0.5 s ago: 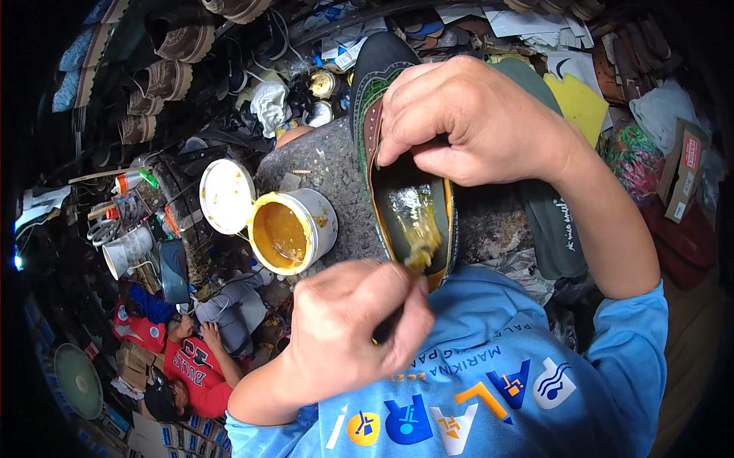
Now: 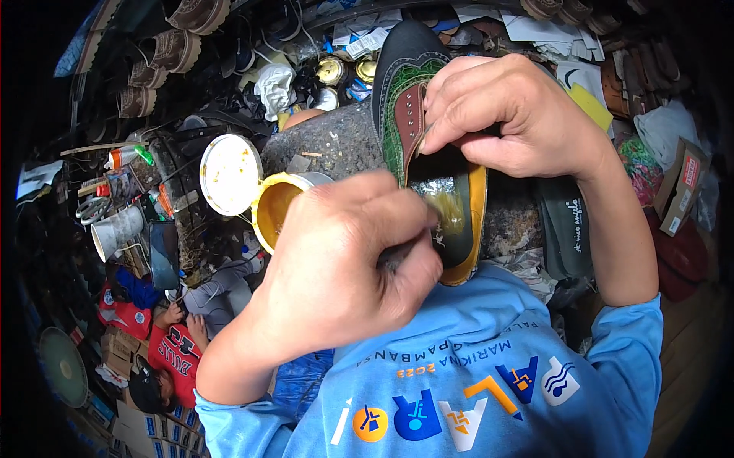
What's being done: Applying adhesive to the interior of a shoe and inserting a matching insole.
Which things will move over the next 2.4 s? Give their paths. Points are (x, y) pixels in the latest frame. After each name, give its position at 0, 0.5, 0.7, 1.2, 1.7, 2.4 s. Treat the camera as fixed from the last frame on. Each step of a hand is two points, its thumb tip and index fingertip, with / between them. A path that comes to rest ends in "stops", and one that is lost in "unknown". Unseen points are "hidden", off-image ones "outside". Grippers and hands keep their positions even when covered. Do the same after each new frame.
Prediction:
green, brown and black leather shoe: (434, 155) (431, 155) (431, 155) (438, 157) (448, 166) (441, 164)
small glue brush: (411, 238) (412, 241) (411, 252) (424, 251) (432, 204) (414, 202)
left hand: (410, 241)/(420, 224) (412, 247)/(428, 233) (409, 264)/(433, 246) (402, 261)/(443, 255) (379, 246)/(428, 235) (402, 272)/(424, 236)
right hand: (466, 143)/(433, 140) (475, 147)/(436, 146) (472, 146)/(432, 146) (459, 145)/(428, 143) (447, 139)/(411, 142) (445, 146)/(405, 143)

